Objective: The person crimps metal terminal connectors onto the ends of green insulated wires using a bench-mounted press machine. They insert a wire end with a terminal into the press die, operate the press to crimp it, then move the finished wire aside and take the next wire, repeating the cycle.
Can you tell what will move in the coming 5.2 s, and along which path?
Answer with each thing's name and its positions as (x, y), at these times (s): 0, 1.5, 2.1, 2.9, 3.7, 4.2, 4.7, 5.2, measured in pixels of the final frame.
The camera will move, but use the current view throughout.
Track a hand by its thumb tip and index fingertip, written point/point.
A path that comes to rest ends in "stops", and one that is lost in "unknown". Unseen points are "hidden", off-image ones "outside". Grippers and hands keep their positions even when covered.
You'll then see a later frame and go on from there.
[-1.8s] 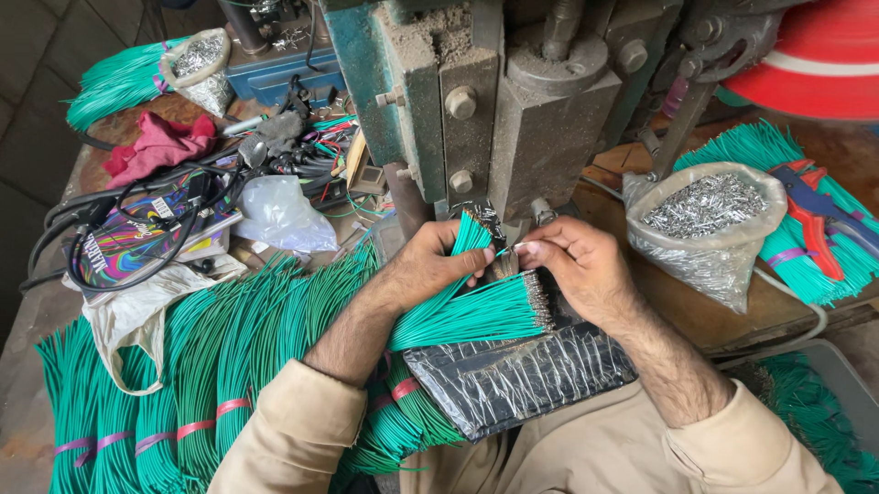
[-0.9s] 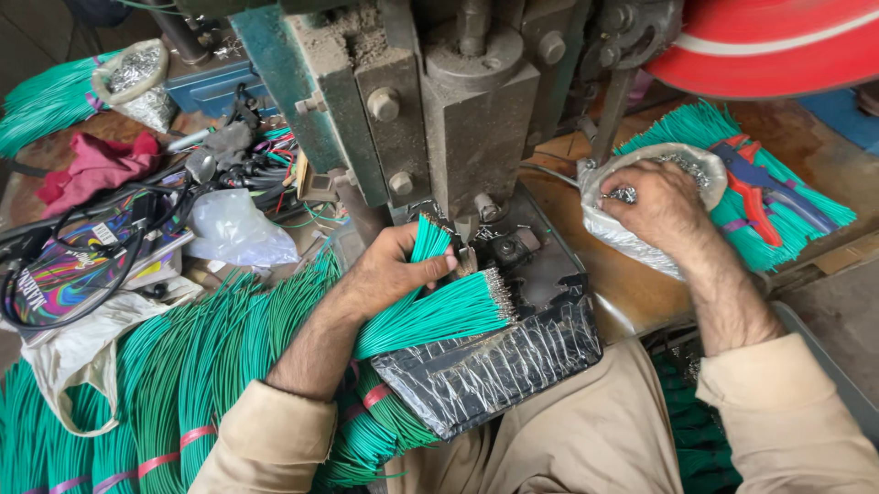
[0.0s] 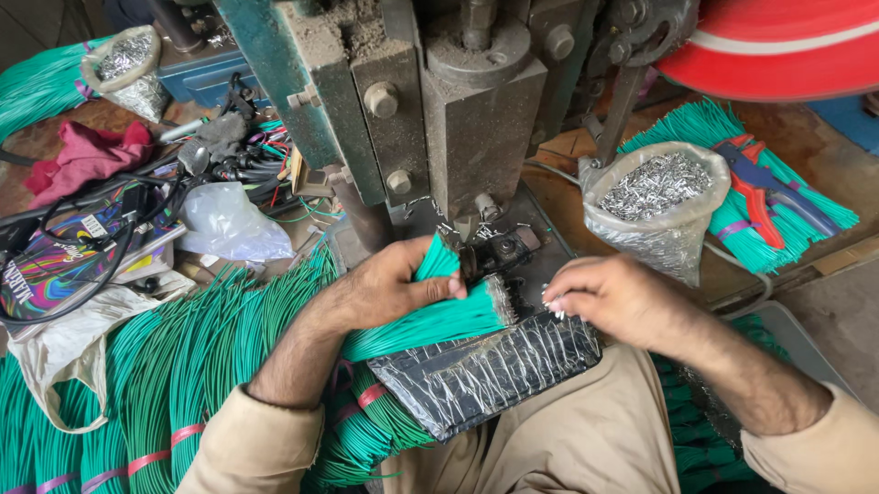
left hand: (460, 291)/(458, 286) (453, 254)/(451, 258) (453, 251)/(455, 257) (454, 254)/(451, 256) (452, 252)/(447, 257) (457, 260)/(460, 254) (454, 256)/(447, 263) (454, 254)/(453, 258)
right hand: (559, 301)/(551, 295) (483, 245)/(478, 240) (506, 255)/(499, 245) (505, 242)/(496, 234) (485, 248)/(478, 241) (559, 296)/(558, 285) (505, 244)/(496, 237) (486, 244)/(483, 240)

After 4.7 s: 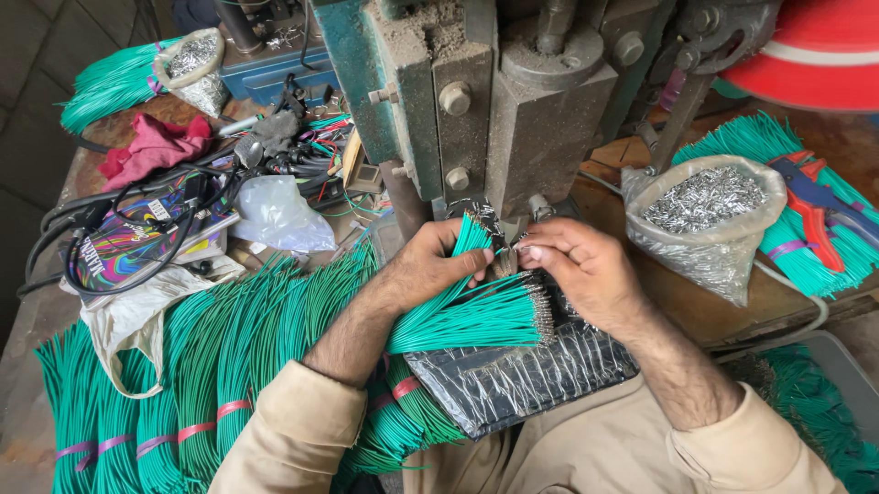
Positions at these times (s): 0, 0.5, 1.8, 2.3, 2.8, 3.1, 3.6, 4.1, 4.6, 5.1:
right hand: (542, 251)/(533, 243) (522, 249)/(519, 245) (558, 244)/(552, 238) (524, 251)/(519, 246) (553, 265)/(542, 255) (574, 285)/(572, 276) (532, 249)/(524, 242) (524, 250)/(518, 246) (549, 261)/(537, 251) (587, 283)/(581, 273)

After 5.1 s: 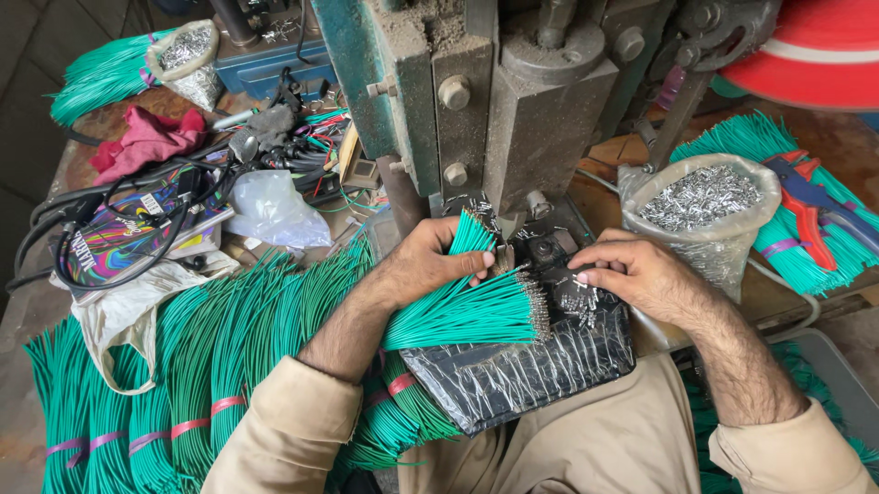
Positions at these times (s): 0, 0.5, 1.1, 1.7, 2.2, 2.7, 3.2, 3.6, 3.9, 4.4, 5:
right hand: (583, 280)/(577, 271) (598, 263)/(601, 261) (521, 246)/(517, 242) (570, 267)/(565, 258) (576, 256)/(571, 245) (520, 246)/(514, 243) (530, 254)/(521, 245) (583, 276)/(581, 269) (560, 239)/(553, 233) (522, 246)/(520, 244) (573, 279)/(568, 271)

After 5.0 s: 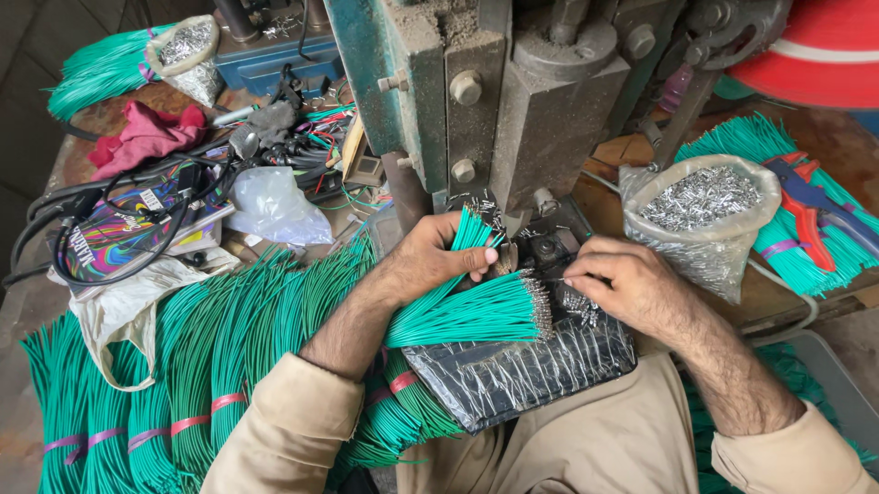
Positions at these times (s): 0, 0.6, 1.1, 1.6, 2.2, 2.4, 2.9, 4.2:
right hand: (573, 279)/(569, 270) (533, 243)/(526, 236) (522, 245)/(517, 242) (568, 298)/(568, 284) (536, 242)/(529, 237) (524, 243)/(521, 241) stops

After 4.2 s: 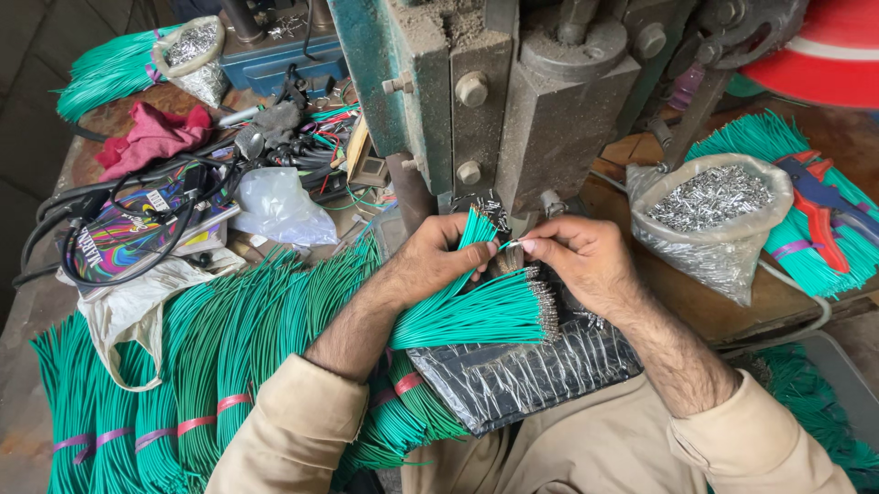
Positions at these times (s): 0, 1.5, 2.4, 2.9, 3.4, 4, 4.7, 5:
right hand: (531, 245)/(526, 242) (563, 244)/(556, 237) (537, 259)/(529, 249) (583, 282)/(582, 275) (552, 247)/(540, 235) (529, 247)/(525, 242) (570, 278)/(568, 270) (580, 249)/(567, 239)

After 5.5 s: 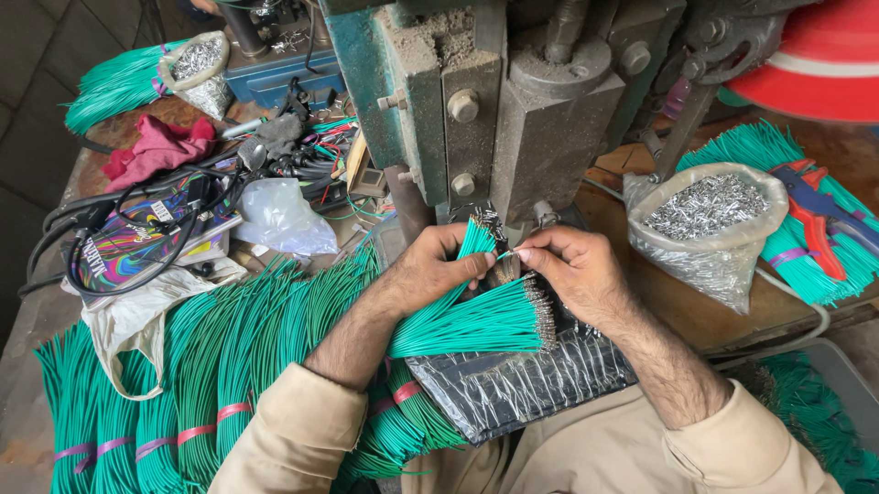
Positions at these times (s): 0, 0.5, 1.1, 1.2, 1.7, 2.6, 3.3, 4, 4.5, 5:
right hand: (526, 255)/(522, 251) (537, 266)/(529, 259) (577, 261)/(571, 258) (560, 252)/(548, 245) (525, 255)/(519, 252) (582, 292)/(593, 290) (527, 257)/(524, 253) (590, 300)/(589, 293) (533, 257)/(528, 248) (526, 256)/(524, 251)

